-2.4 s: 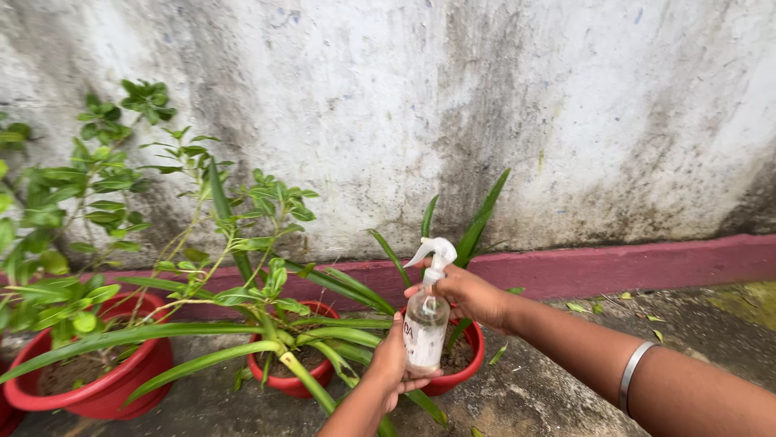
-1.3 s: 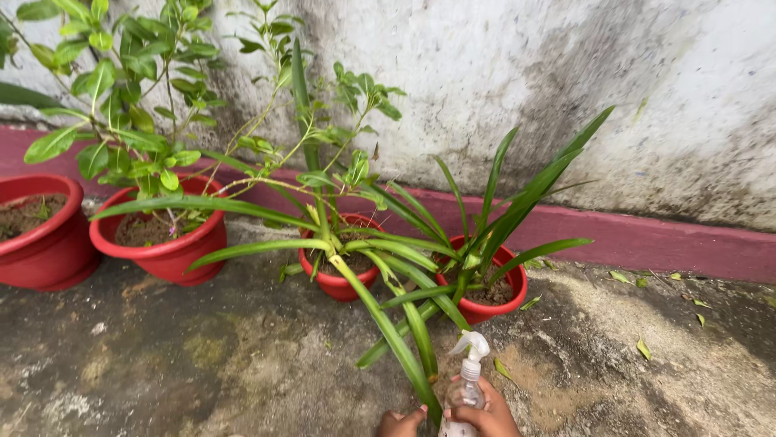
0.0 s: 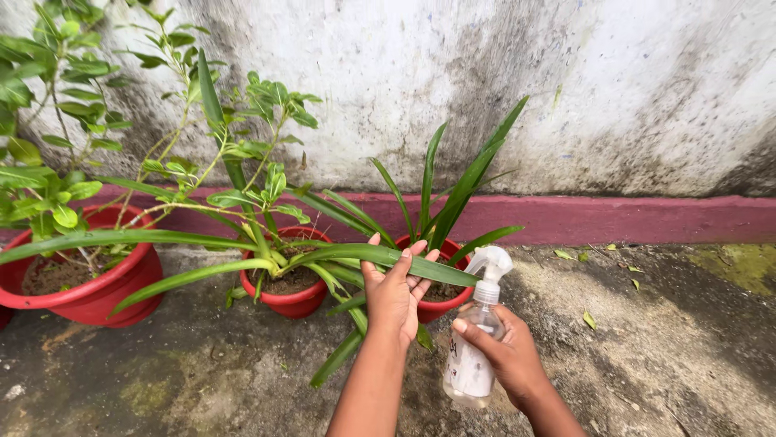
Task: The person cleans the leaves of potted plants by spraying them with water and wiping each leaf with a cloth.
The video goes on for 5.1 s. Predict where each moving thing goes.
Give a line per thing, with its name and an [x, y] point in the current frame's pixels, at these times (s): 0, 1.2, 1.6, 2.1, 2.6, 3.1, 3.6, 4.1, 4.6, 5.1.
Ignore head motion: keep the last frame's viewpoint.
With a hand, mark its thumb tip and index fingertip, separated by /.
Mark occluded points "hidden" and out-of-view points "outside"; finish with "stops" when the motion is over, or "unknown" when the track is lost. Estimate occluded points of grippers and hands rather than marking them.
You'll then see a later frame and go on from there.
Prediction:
clear spray bottle with white trigger: [475, 340] [499, 253] [517, 266] [503, 333] [509, 372] [504, 379] [498, 374] [507, 362] [514, 359] [505, 336]
long green strap-shaped leaf: [382, 256] [382, 204] [385, 223] [360, 219] [377, 226] [376, 238] [380, 241] [376, 248] [372, 228] [375, 217]
left hand: [407, 254]/[379, 237] [373, 201]/[357, 199] [395, 221]/[385, 221] [387, 247]/[364, 219] [411, 275]/[376, 228] [414, 290]/[385, 239] [414, 289]/[387, 240] [414, 293]/[418, 262] [405, 261]/[414, 244] [406, 250]/[416, 240]
right hand: [460, 326]/[463, 314] [471, 230]/[459, 180] [493, 257]/[486, 208] [489, 320]/[482, 293] [481, 377]/[473, 332] [475, 384]/[470, 360] [474, 380]/[474, 357] [476, 363]/[467, 310] [484, 344]/[473, 313] [482, 324]/[468, 298]

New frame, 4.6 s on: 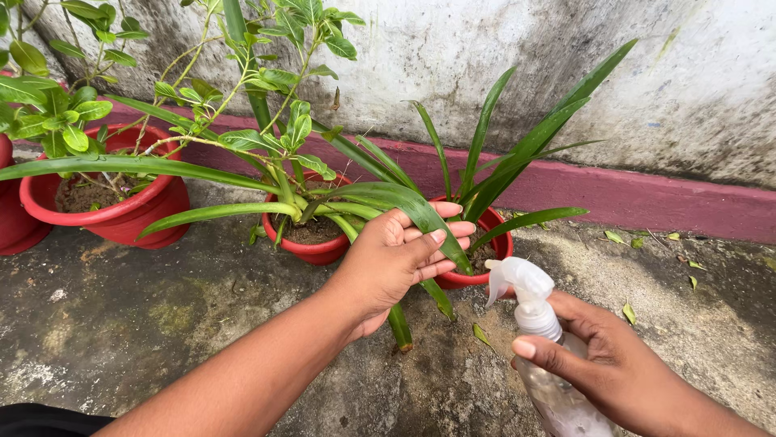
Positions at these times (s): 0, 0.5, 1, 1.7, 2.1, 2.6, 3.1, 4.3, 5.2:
clear spray bottle with white trigger: [554, 368] [549, 342] [550, 332] [549, 333] [543, 337] [547, 331] [542, 336] stops
long green strap-shaped leaf: [406, 200] [406, 197] [409, 194] [409, 204] [406, 215] [394, 218] [393, 218] [394, 222] [399, 226]
left hand: [441, 235]/[455, 214] [445, 223]/[458, 210] [448, 221]/[463, 209] [442, 229]/[470, 230] [420, 210]/[467, 235] [432, 237]/[433, 229] [430, 236]/[434, 235] [438, 249]/[441, 247] [431, 258]/[441, 240]
right hand: [521, 345]/[511, 303] [523, 324]/[510, 287] [525, 324]/[527, 311] [519, 327]/[517, 303] [511, 330]/[505, 302] [516, 329]/[513, 291] [513, 334]/[507, 299] [504, 325]/[498, 283] [511, 327]/[498, 281]

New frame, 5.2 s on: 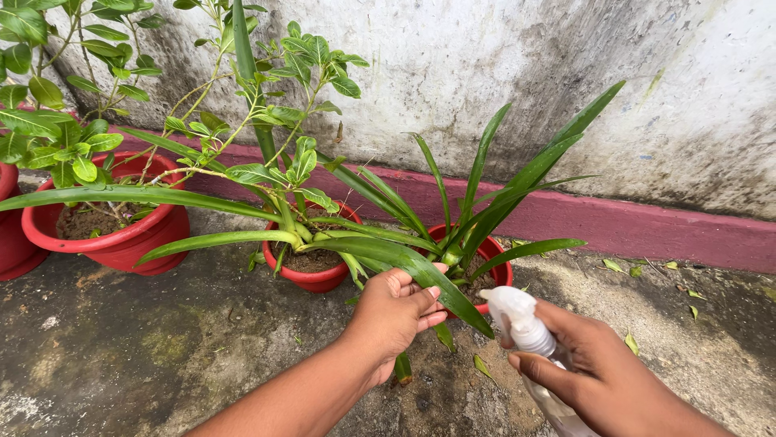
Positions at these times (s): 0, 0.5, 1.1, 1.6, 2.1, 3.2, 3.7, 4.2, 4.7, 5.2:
clear spray bottle with white trigger: [548, 373] [550, 373] [545, 366] [541, 362] [538, 368] [528, 364] [527, 357] [522, 357] [511, 375] [511, 359]
long green strap-shaped leaf: [404, 257] [407, 264] [404, 262] [406, 263] [407, 265] [404, 267] [397, 264] [399, 277] stops
left hand: [435, 290]/[445, 272] [440, 297]/[421, 273] [429, 288]/[424, 275] [426, 282]/[434, 282] [429, 289]/[421, 279] [432, 291]/[438, 295] [418, 286]/[404, 269] [406, 275]/[410, 272] [410, 287]/[397, 271] [404, 290]/[389, 271]
right hand: [516, 362]/[501, 314] [521, 365]/[502, 315] [504, 345]/[505, 335] [512, 327]/[503, 315] [496, 337]/[495, 330] [490, 328]/[476, 309] [488, 311]/[477, 304] [486, 306]/[473, 301] [468, 336]/[455, 311] [466, 312]/[468, 320]

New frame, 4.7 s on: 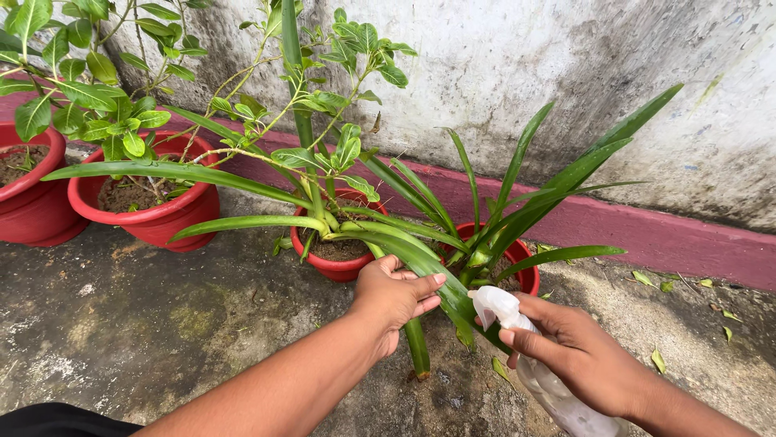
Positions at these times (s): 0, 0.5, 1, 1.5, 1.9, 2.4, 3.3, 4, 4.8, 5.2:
clear spray bottle with white trigger: [542, 374] [544, 358] [549, 358] [546, 352] [541, 351] [525, 347] [505, 339] [504, 363] [503, 362] [499, 354]
long green strap-shaped leaf: [427, 267] [426, 265] [426, 267] [429, 270] [429, 270] [414, 264] [415, 286] [422, 305] [420, 300] [412, 295]
left hand: [440, 279]/[426, 262] [432, 282]/[416, 263] [429, 283]/[418, 267] [428, 286]/[420, 269] [429, 280]/[429, 272] [424, 284]/[425, 280] [426, 313]/[427, 312] [422, 318]/[420, 307] [417, 319]/[416, 303] [415, 315]/[416, 303]
right hand: [500, 332]/[485, 307] [499, 308]/[499, 316] [503, 314]/[500, 315] [502, 307]/[499, 306] [501, 306]/[484, 299] [478, 296]/[476, 300] [492, 322]/[479, 302] [477, 336]/[466, 322] [468, 334]/[465, 336] [462, 321]/[457, 317]

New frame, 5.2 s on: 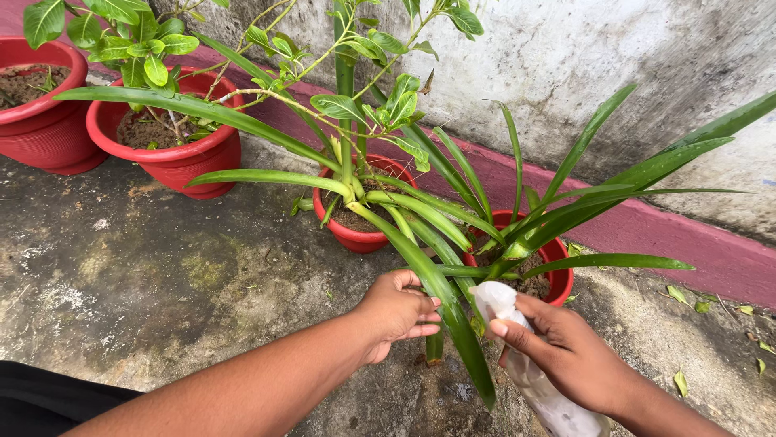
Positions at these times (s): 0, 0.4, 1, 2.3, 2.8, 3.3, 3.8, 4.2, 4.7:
clear spray bottle with white trigger: [531, 368] [513, 360] [508, 350] [479, 333] [469, 327] [465, 318] [448, 302] [447, 332] [415, 364]
long green strap-shaped leaf: [434, 283] [425, 278] [420, 279] [418, 284] [416, 284] [412, 284] [408, 292] [409, 288] [395, 288]
left hand: [435, 305]/[438, 291] [425, 298]/[429, 289] [415, 293]/[415, 275] [406, 289]/[402, 269] [404, 291]/[394, 266] [403, 290]/[392, 265] [397, 291]/[386, 268] [396, 275]/[397, 270] [380, 271]/[376, 266]
right hand: [493, 323]/[485, 316] [475, 320]/[464, 308] [470, 305]/[470, 315] [445, 289]/[444, 304] [434, 285]/[433, 295] [426, 274]/[436, 291] [419, 249]/[422, 263] [424, 275]/[423, 289] [408, 307]/[401, 315]

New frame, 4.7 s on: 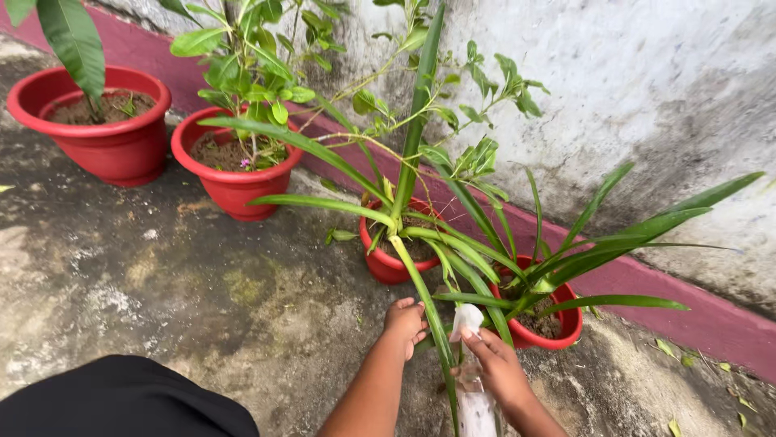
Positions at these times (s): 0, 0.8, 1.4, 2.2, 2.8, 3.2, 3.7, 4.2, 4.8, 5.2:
clear spray bottle with white trigger: [472, 382] [463, 365] [457, 349] [444, 324] [442, 311] [437, 299] [432, 290] [431, 281] [500, 315] [524, 354]
long green strap-shaped leaf: [434, 322] [427, 311] [429, 306] [424, 291] [421, 287] [418, 287] [413, 280] [413, 276] [429, 305] [437, 311]
left hand: [422, 305]/[416, 300] [422, 313]/[425, 304] [424, 306]/[421, 292] [414, 283]/[418, 279] [405, 271]/[416, 271] [401, 270]/[414, 273] [396, 267]/[406, 273] [397, 269]/[408, 274] [437, 297]/[400, 277] [441, 321]/[423, 276]
right hand: [468, 331]/[457, 339] [458, 322]/[450, 338] [446, 309]/[442, 321] [433, 287]/[429, 301] [434, 273]/[429, 290] [430, 262]/[424, 276] [425, 252]/[420, 266] [426, 244]/[421, 255] [501, 272]/[485, 282] [524, 308]/[505, 316]

